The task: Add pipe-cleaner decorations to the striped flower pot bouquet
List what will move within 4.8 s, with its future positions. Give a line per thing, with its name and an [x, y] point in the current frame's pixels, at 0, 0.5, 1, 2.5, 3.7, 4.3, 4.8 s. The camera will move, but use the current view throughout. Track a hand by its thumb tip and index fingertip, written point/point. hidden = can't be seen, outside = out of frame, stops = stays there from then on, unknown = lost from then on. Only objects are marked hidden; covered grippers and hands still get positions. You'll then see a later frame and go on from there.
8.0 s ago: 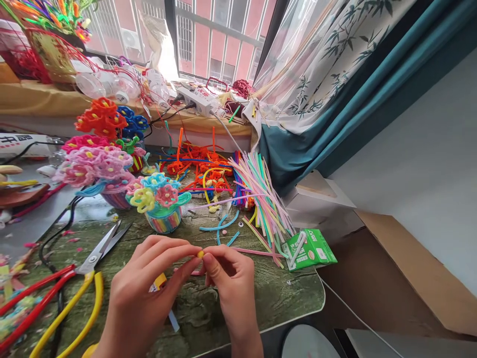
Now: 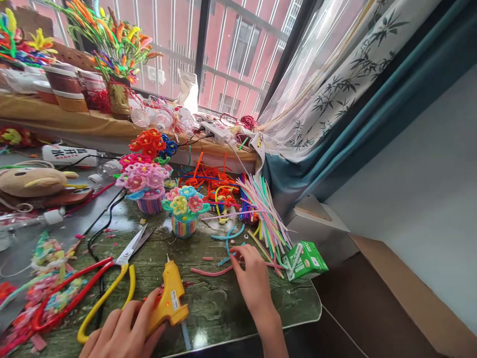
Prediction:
small pale pink pipe-cleaner piece: hidden hidden [211, 273] [221, 263] stops
right hand: [234, 258]/[228, 256] [236, 244]/[231, 243] [209, 271]/[210, 270] [223, 254]/[217, 263] [225, 252]/[220, 258] [223, 254]/[216, 261] [229, 253]/[221, 259]

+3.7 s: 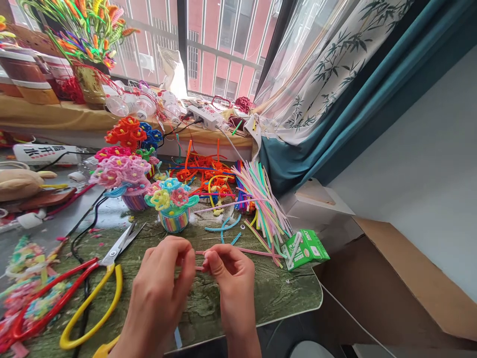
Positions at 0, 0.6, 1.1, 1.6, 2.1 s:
left hand: [188, 255]/[190, 264] [199, 262]/[205, 260] [188, 255]/[186, 270] [199, 261]/[196, 262] [185, 255]/[177, 285]

